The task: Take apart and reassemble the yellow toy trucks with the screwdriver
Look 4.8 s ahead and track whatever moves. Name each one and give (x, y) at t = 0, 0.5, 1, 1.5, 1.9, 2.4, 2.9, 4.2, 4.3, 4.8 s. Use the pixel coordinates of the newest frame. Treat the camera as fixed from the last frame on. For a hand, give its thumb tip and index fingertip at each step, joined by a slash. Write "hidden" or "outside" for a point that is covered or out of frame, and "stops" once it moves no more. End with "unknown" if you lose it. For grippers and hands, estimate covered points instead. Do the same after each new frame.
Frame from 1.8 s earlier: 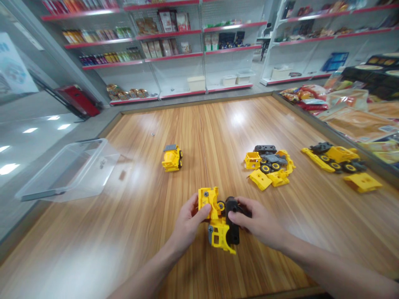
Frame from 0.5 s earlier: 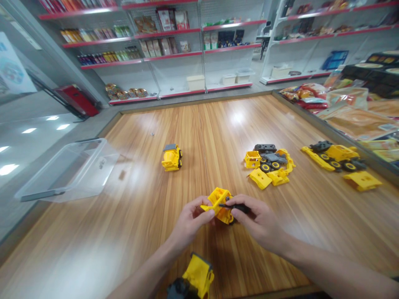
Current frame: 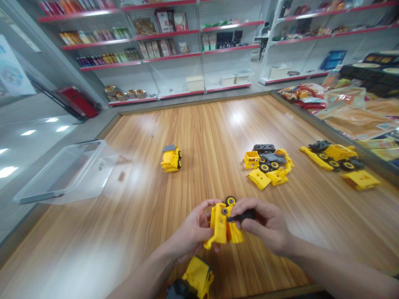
yellow dump bed: (218, 226) (211, 224) (212, 224) (214, 234) (216, 233) (215, 229) (217, 229) (215, 228) (216, 228) (214, 219)
yellow dump bed mounting block: (234, 233) (222, 223) (224, 221) hidden hidden hidden hidden hidden hidden hidden
left hand: (225, 233)/(222, 206) (218, 212)/(217, 203) (217, 213)/(219, 203) (214, 208)/(221, 208) (214, 210)/(220, 204) (214, 215)/(221, 201) (216, 216)/(222, 202) (215, 215)/(221, 203) (215, 215)/(221, 204) (212, 209)/(216, 197)
right hand: (242, 223)/(238, 216) (233, 215)/(229, 213) (231, 211)/(229, 212) (233, 217)/(229, 218) (231, 217)/(235, 231) (232, 216)/(234, 226) (233, 217)/(237, 224) (235, 218)/(232, 217) (235, 218)/(229, 214) (234, 212)/(229, 209)

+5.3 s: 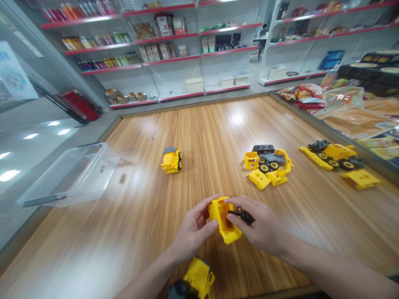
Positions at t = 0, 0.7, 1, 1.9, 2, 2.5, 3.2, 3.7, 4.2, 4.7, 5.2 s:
black screwdriver: (244, 216) (249, 213) (247, 216) (247, 222) (247, 222) (244, 221) (250, 197) (246, 194) (244, 197) (244, 196) hidden
yellow dump bed: (225, 220) (206, 208) (190, 204) (216, 222) (218, 218) (220, 215) (233, 186) (232, 186) (228, 190) stops
yellow dump bed mounting block: hidden (217, 217) (202, 217) (218, 239) (216, 234) (212, 217) (207, 200) (206, 200) (207, 203) (208, 204) (211, 202)
left hand: (218, 222)/(220, 197) (205, 211)/(214, 198) (192, 201)/(208, 191) (203, 199)/(222, 202) (201, 199)/(221, 201) (228, 232)/(226, 214) (213, 207)/(209, 192) (210, 207)/(207, 193) (212, 210)/(208, 194) (209, 208)/(206, 195) (198, 199)/(197, 194)
right hand: (232, 216)/(224, 203) (238, 214)/(230, 202) (237, 217)/(228, 207) (230, 231)/(229, 222) (230, 231)/(231, 220) (229, 227)/(225, 218) (238, 196)/(234, 190) (238, 195)/(234, 190) (239, 198)/(232, 194) (239, 196)/(231, 193) outside/(206, 274)

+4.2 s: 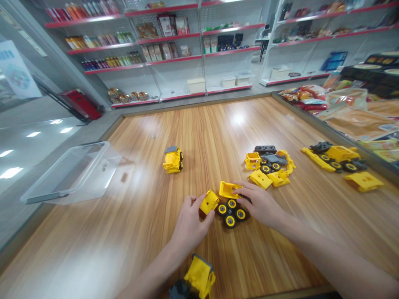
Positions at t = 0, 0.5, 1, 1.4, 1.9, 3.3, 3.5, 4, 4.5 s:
black screwdriver: (245, 198) (245, 196) hidden hidden hidden (234, 226) (234, 226) (241, 209) (241, 212)
yellow truck cab with black chassis: (195, 280) (195, 280) (196, 279) (195, 280) (192, 279) (215, 243) (216, 238) (204, 194) (215, 202)
left hand: (213, 210)/(209, 195) (210, 208)/(207, 195) (200, 199)/(199, 194) (200, 199)/(199, 196) (208, 205)/(209, 207) (213, 213)/(215, 212) (209, 208)/(215, 207) (200, 202)/(201, 196) (212, 217)/(208, 198)
right hand: (240, 198)/(233, 195) (240, 197)/(232, 193) outside/(207, 274) outside/(215, 279) outside/(207, 280) (235, 233)/(226, 232) (234, 230)/(225, 227) (238, 213)/(228, 202) (235, 214)/(231, 208)

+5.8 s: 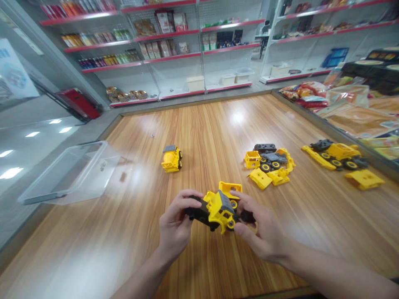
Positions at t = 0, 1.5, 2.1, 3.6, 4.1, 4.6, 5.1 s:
black screwdriver: (247, 217) (245, 225) (243, 224) (243, 221) (242, 219) stops
yellow truck cab with black chassis: (213, 211) (205, 209) (206, 210) (211, 209) stops
left hand: (196, 210)/(200, 208) (199, 199)/(202, 191) (200, 200)/(198, 190) (205, 200)/(201, 194) stops
right hand: (235, 225)/(231, 197) (235, 224)/(233, 228) (232, 220)/(237, 235) (233, 216)/(235, 228) (232, 217)/(235, 227) (232, 216)/(234, 222) (233, 216)/(235, 222)

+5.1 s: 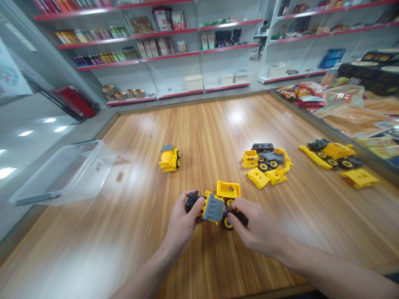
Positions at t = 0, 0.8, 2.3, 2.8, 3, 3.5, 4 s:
black screwdriver: (239, 217) (239, 217) (240, 193) (245, 217) (244, 218) (244, 209) (244, 211)
yellow truck cab with black chassis: (208, 207) (208, 207) (208, 206) (211, 207) (211, 209) (217, 201) (218, 202)
left hand: (204, 199)/(199, 194) (204, 200)/(199, 195) (202, 199)/(203, 195) (204, 202)/(209, 198) (205, 202)/(210, 199) (208, 209)/(208, 198) (204, 208)/(206, 197)
right hand: (231, 216)/(232, 221) (227, 219)/(226, 210) (235, 192)/(235, 192) (229, 223)/(224, 201) (223, 227)/(222, 203) (228, 210)/(224, 195) (226, 214)/(224, 197)

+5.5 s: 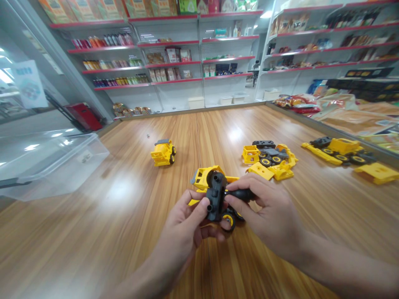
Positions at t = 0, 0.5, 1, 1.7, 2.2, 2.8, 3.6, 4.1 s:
black screwdriver: (241, 195) (238, 199) (243, 208) (236, 201) (235, 197) (236, 204) (237, 214) (244, 193)
yellow truck cab with black chassis: (211, 190) (212, 188) (216, 192) (219, 195) (218, 195) (220, 194) (209, 187) (199, 182)
left hand: (210, 201)/(208, 202) (209, 201)/(209, 206) (211, 206)/(208, 207) (213, 208)/(211, 210) (214, 208)/(211, 202) (214, 211)/(212, 205) (206, 196)/(204, 195) (197, 190)/(196, 191)
right hand: (231, 197)/(228, 192) (229, 199)/(231, 211) (228, 205)/(229, 216) (227, 200)/(231, 225) (229, 199)/(225, 218) (224, 200)/(229, 219) (224, 198)/(227, 211) (236, 179)/(234, 187)

